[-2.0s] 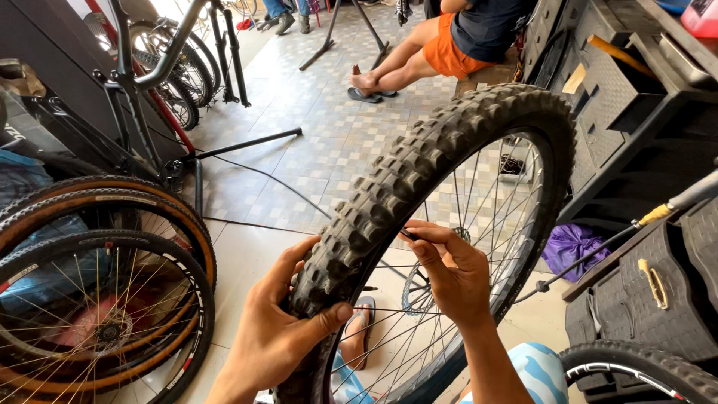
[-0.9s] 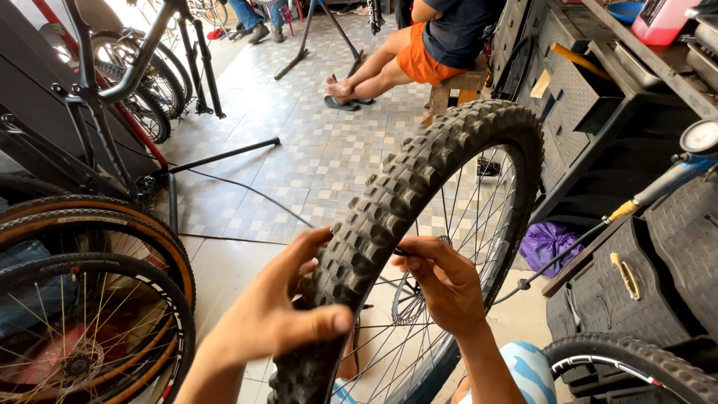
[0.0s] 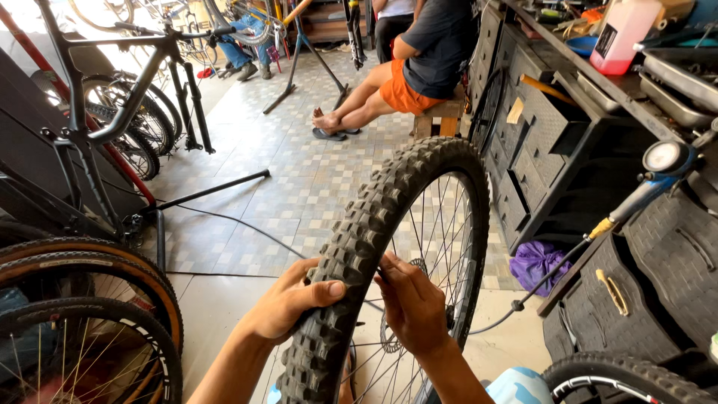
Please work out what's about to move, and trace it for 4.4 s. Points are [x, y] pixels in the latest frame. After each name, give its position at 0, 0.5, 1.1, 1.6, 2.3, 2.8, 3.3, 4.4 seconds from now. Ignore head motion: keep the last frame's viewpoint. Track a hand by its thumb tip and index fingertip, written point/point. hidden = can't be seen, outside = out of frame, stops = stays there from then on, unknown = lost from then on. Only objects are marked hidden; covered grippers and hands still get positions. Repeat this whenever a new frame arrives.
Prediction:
bicycle wheel with knobby black tire: [395, 286] [375, 286] [374, 283] [429, 276] [418, 288] [402, 287] [385, 257] [415, 269]
small black spoke wrench: [381, 270] [369, 261] [379, 273] [381, 282] [384, 299] [369, 292] [377, 278] [404, 294]
left hand: [334, 286]/[338, 267] [319, 278]/[337, 271] [327, 287]/[318, 266] [338, 296]/[344, 264] [314, 328]/[331, 303] [303, 326]/[313, 301] [294, 313]/[309, 291] [323, 325]/[344, 303]
right hand: [377, 276]/[380, 257] [361, 265]/[370, 251] [372, 275]/[371, 263] [401, 276]/[394, 269] [381, 304]/[390, 280] [374, 300]/[370, 285] [365, 290]/[378, 261] [409, 301]/[408, 280]

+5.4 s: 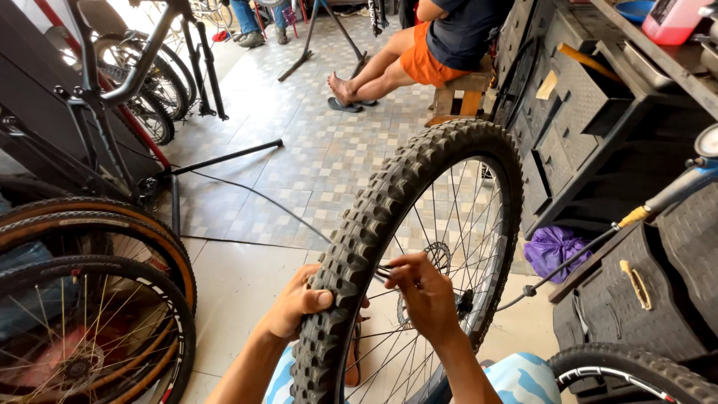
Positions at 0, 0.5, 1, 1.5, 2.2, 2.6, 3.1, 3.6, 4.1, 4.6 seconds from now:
bicycle wheel with knobby black tire: [413, 273] [414, 274] [429, 275] [429, 283] [450, 283] [444, 264] [425, 247] [409, 273] [397, 273] [396, 277]
small black spoke wrench: [384, 273] [380, 267] [386, 261] [397, 265] [409, 249] [419, 220] [471, 117] [444, 161] [422, 165] [428, 166]
left hand: [325, 296]/[359, 281] [322, 287]/[356, 269] [345, 329]/[321, 290] [385, 296]/[409, 279] [391, 263]/[413, 253] [398, 227]/[430, 226] [449, 124]/[459, 134] [419, 140]/[426, 146] [397, 155]/[412, 158] [390, 158]/[410, 158]
right hand: [391, 273]/[395, 262] [386, 263]/[392, 253] [373, 258]/[379, 262] [383, 267]/[385, 257] [421, 246]/[408, 250] [426, 213]/[422, 210] [493, 91]/[473, 105] [418, 175]/[454, 144] [433, 170]/[440, 160] [411, 177]/[436, 159]

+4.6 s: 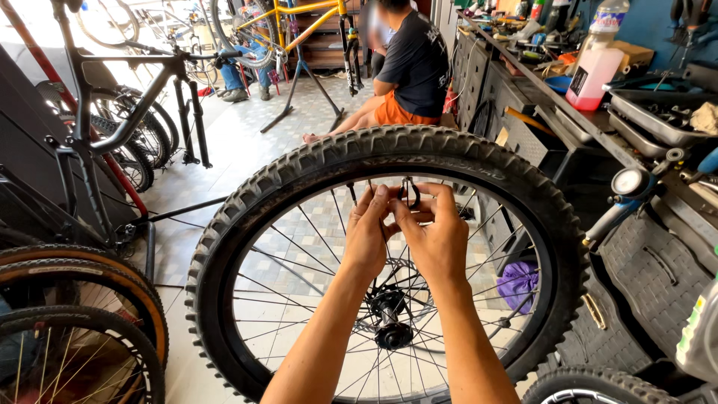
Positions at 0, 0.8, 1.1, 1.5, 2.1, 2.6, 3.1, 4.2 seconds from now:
bicycle wheel with knobby black tire: [389, 286] [380, 285] [378, 282] [380, 283] [379, 287] [383, 276] [405, 291] [400, 285]
small black spoke wrench: [411, 195] [401, 196] [415, 207] [464, 212] [459, 212] [449, 190] [321, 238] [320, 219]
left hand: [380, 191]/[396, 192] [375, 195]/[389, 187] [382, 197]/[396, 189] [371, 194]/[399, 195] [397, 205]/[400, 201] [372, 189]/[370, 191] [284, 269]/[291, 265] [300, 207]/[320, 210]
right hand: [399, 204]/[416, 190] [395, 201]/[402, 205] [410, 214]/[421, 217] [457, 221]/[459, 227] [460, 216]/[458, 224] [446, 206]/[452, 196] [317, 247]/[322, 235] [319, 226]/[332, 226]

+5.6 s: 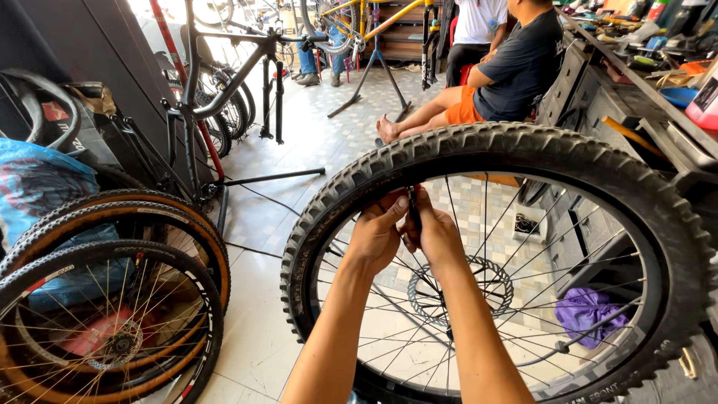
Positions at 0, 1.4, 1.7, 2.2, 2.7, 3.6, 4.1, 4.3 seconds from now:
left hand: [404, 197]/[419, 191] [403, 198]/[411, 190] [406, 196]/[411, 190] [410, 200]/[411, 197] [396, 193]/[405, 186] [396, 197]/[404, 187] [389, 196]/[406, 190] [386, 193]/[406, 192]
right hand: [425, 191]/[414, 228] [433, 195]/[421, 219] [411, 209]/[406, 219] [434, 203]/[408, 233] [428, 193]/[414, 208] [408, 214]/[424, 204] [421, 204]/[416, 212] [405, 209]/[420, 208]

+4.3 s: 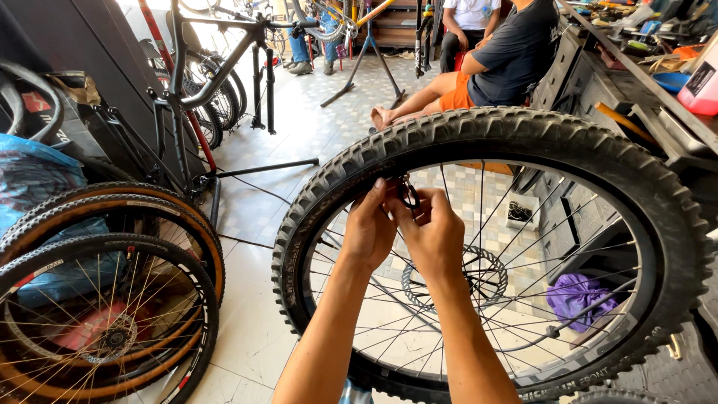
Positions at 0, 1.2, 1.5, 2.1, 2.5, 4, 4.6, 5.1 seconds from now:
left hand: [377, 183]/[397, 181] [367, 177]/[395, 178] [368, 176]/[394, 175] [368, 176]/[393, 180] [362, 176]/[390, 178] [370, 180]/[394, 181] stops
right hand: [396, 199]/[411, 197] [390, 202]/[416, 194] [387, 202]/[414, 192] [408, 196]/[412, 180] [397, 194]/[404, 194] [412, 191]/[417, 191] [391, 203]/[416, 187] [410, 190]/[413, 181]

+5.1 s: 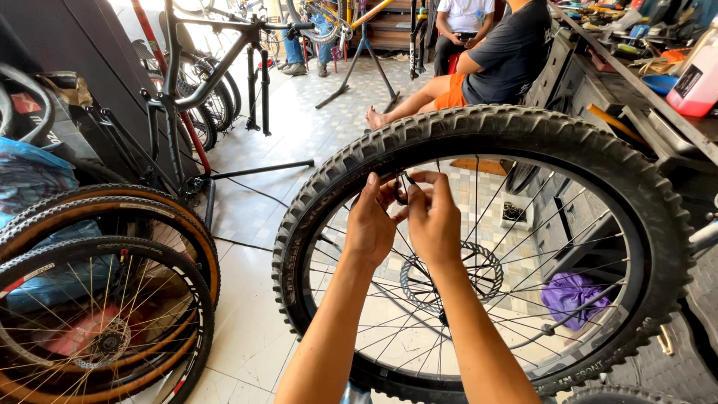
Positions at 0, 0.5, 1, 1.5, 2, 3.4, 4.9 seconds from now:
small black spoke wrench: [403, 190] [401, 187] [404, 190] [403, 192] [404, 187] [472, 178] [487, 183]
left hand: [370, 177]/[394, 177] [368, 180]/[392, 181] [369, 181]/[392, 176] [370, 180]/[392, 181] [371, 182]/[388, 182] [444, 245]/[390, 201] [492, 173]/[472, 174]
right hand: [409, 188]/[411, 179] [401, 191]/[408, 175] [397, 198]/[409, 174] [390, 198]/[412, 180] [411, 186]/[410, 188] [484, 175]/[482, 177] [481, 190]/[499, 187]

